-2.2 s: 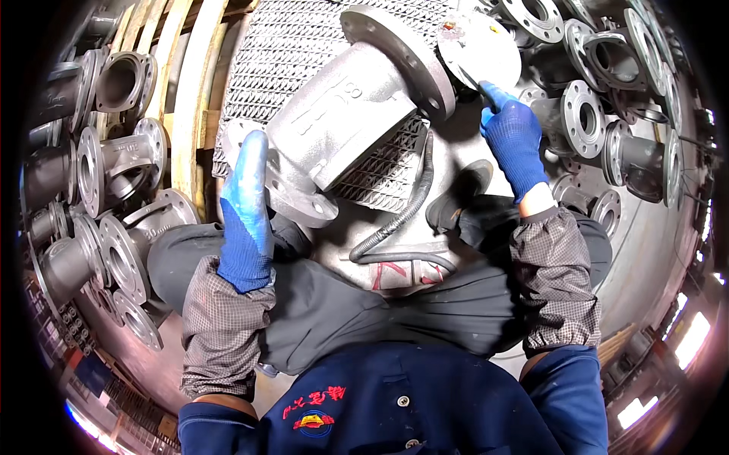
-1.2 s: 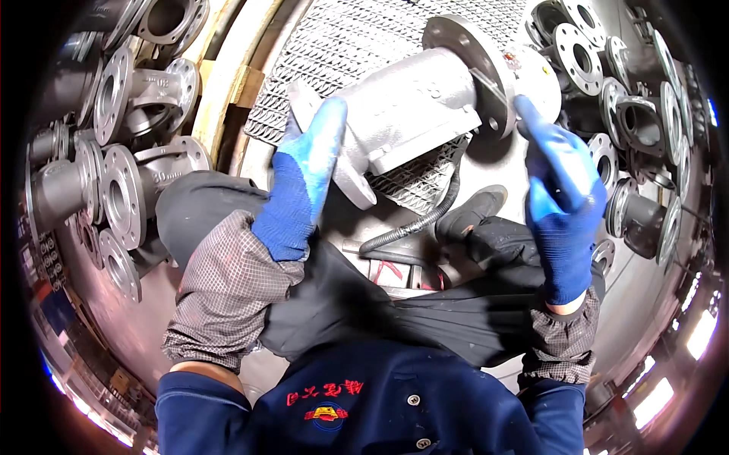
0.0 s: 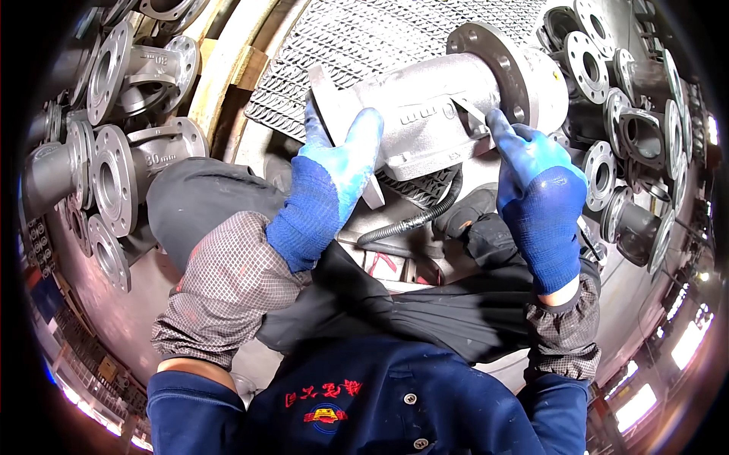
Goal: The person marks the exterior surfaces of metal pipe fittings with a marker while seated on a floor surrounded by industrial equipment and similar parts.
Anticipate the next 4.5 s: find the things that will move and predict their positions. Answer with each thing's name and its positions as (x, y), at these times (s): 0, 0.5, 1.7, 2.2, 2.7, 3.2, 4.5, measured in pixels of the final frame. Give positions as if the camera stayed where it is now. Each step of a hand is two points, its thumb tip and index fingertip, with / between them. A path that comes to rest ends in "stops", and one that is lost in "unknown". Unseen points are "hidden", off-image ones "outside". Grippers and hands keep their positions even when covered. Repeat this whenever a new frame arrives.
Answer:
thin metal blade tool: (481, 116) (481, 116) (523, 113) (522, 112) (519, 110) (554, 111) (477, 123)
left hand: (370, 116)/(357, 106) (377, 118)/(367, 107) (355, 117)/(346, 104) (348, 116)/(340, 112) (351, 117)/(342, 109) (364, 110)/(355, 105) (370, 112)/(363, 108)
right hand: (522, 161)/(495, 116) (519, 159)/(494, 118) (533, 133)/(528, 115) (531, 131)/(526, 114) (528, 128)/(523, 112) (557, 141)/(557, 115) (513, 163)/(491, 122)

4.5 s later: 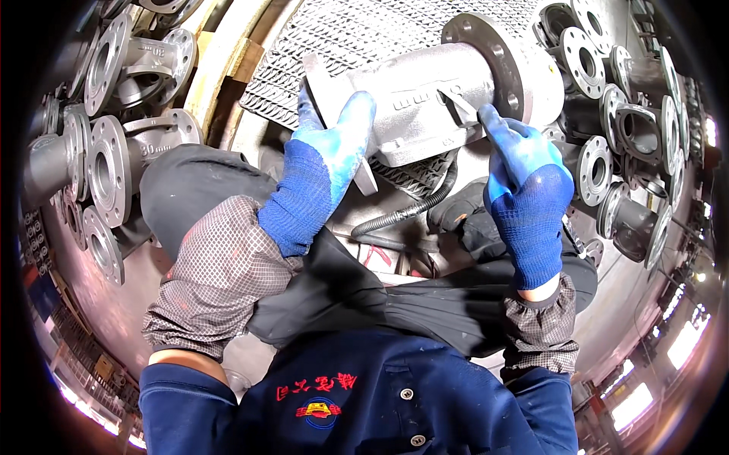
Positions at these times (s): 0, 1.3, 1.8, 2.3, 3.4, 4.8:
right hand: (508, 151)/(485, 109) (508, 148)/(485, 110) (510, 151)/(486, 109) (509, 150)/(485, 113) (509, 151)/(491, 113) (493, 160)/(486, 116)

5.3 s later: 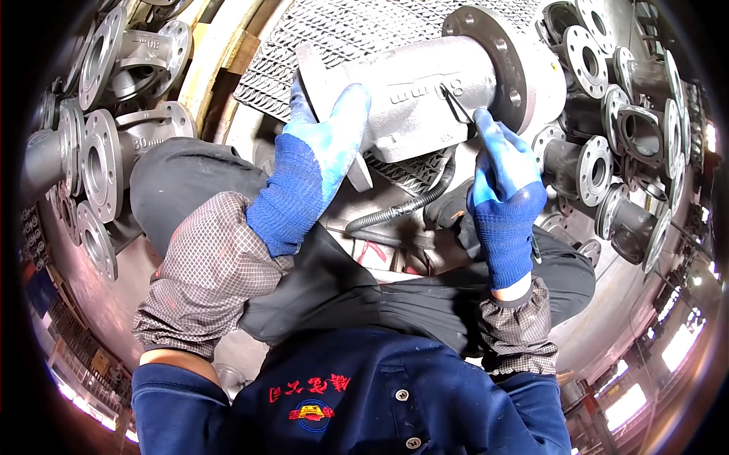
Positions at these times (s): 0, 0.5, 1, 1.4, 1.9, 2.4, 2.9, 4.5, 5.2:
thin metal blade tool: (469, 115) (469, 115) (468, 113) (467, 114) (468, 114) (468, 114) (468, 114) hidden (526, 114)
left hand: (367, 97)/(356, 87) (360, 95)/(343, 79) (359, 97)/(345, 82) (365, 91)/(349, 85) (365, 93)/(349, 86) (365, 92)/(354, 88) (365, 93)/(349, 79) (358, 102)/(346, 83) (363, 95)/(328, 82)
right hand: (493, 157)/(485, 113) (495, 155)/(484, 113) (488, 157)/(483, 113) (487, 158)/(482, 110) (498, 154)/(484, 117) (491, 162)/(482, 112) (494, 164)/(482, 114) (509, 124)/(517, 106) (550, 172)/(549, 117)

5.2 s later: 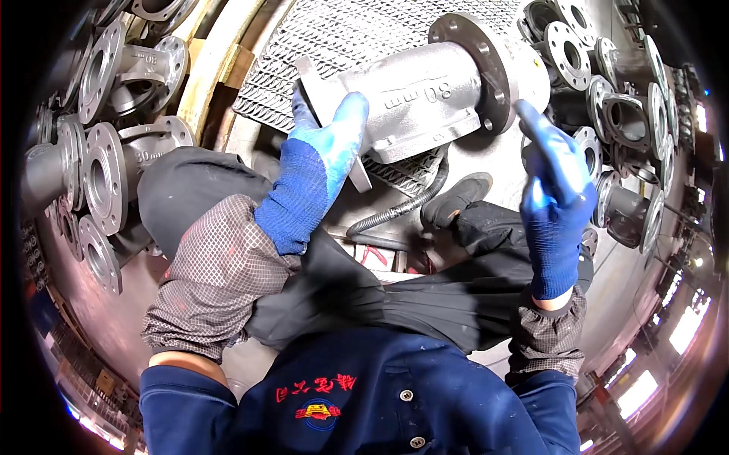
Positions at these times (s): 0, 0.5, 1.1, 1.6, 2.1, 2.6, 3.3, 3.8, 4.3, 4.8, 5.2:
thin metal blade tool: (511, 109) (470, 99) (465, 99) (463, 98) (459, 100) (496, 85) (499, 115) (521, 119) (469, 119) (456, 118) (459, 129)
left hand: (360, 102)/(325, 91) (364, 104)/(333, 95) (365, 110)/(353, 101) (368, 110)/(331, 93) (367, 124)/(329, 90) (371, 122)/(353, 109) (348, 104)/(339, 91) (359, 104)/(332, 82) (363, 103)/(343, 97) (362, 103)/(354, 96) (367, 108)/(348, 104)
right hand: (538, 161)/(533, 109) (518, 136)/(484, 94) (510, 130)/(475, 94) (510, 130)/(473, 93) (507, 129)/(472, 98) (546, 122)/(524, 87) (501, 122)/(503, 105) (522, 144)/(529, 115) (496, 167)/(491, 121) (485, 156)/(470, 119) (477, 163)/(473, 126)

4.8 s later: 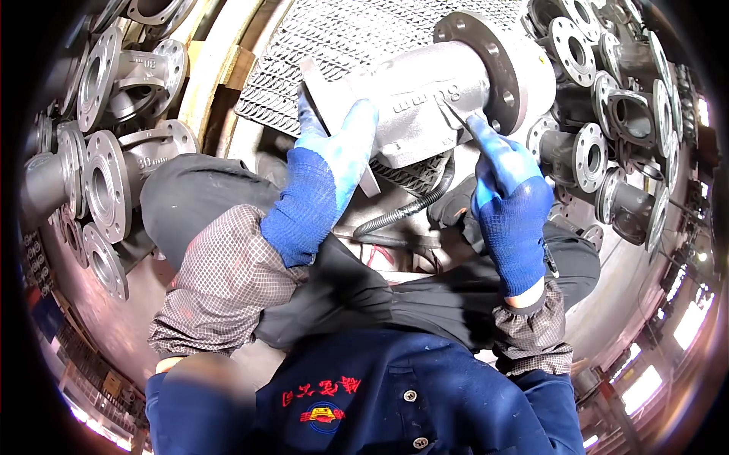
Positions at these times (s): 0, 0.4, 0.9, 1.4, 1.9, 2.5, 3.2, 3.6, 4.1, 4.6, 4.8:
thin metal blade tool: (462, 118) (466, 130) (471, 131) (471, 128) (467, 127) (464, 128) (482, 128) (473, 125) (467, 119) stops
left hand: (366, 105)/(357, 98) (371, 110)/(352, 105) (383, 125)/(311, 106) (385, 126)/(313, 110) (383, 124)/(313, 105) (386, 124)/(323, 108) (379, 126)/(313, 104) (373, 123)/(345, 108) (370, 126)/(347, 111) stops
right hand: (492, 156)/(477, 119) (484, 163)/(479, 126) (491, 167)/(484, 133) (492, 162)/(484, 129) (488, 159)/(477, 130) (480, 170)/(474, 134) (510, 171)/(495, 134) (499, 175)/(483, 128) (501, 165)/(480, 122) (499, 162)/(478, 123) (490, 164)/(485, 125)

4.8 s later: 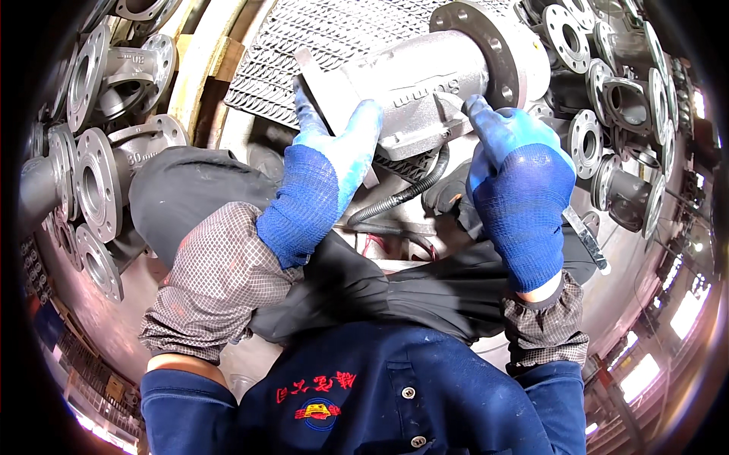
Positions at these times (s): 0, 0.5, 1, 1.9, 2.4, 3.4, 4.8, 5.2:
grey flanged 80mm pipe fitting: (410, 91) (409, 91) (410, 91) (412, 91) (408, 93) (399, 72) (309, 85) (316, 85)
thin metal blade tool: (458, 102) (456, 102) (457, 102) (459, 103) (458, 106) (516, 78) (440, 92) (409, 77)
left hand: (364, 112)/(340, 100) (366, 111)/(340, 99) (374, 107)/(304, 90) (374, 111)/(348, 100) (363, 113)/(345, 105) (337, 66)/(324, 37) (218, 78)/(222, 21) (226, 75)/(240, 31)
right hand: (485, 147)/(479, 107) (484, 143)/(480, 106) (485, 143)/(480, 108) (498, 142)/(477, 105) (499, 145)/(476, 111) (506, 100)/(510, 83) (439, 114)/(432, 96) (449, 116)/(428, 63)

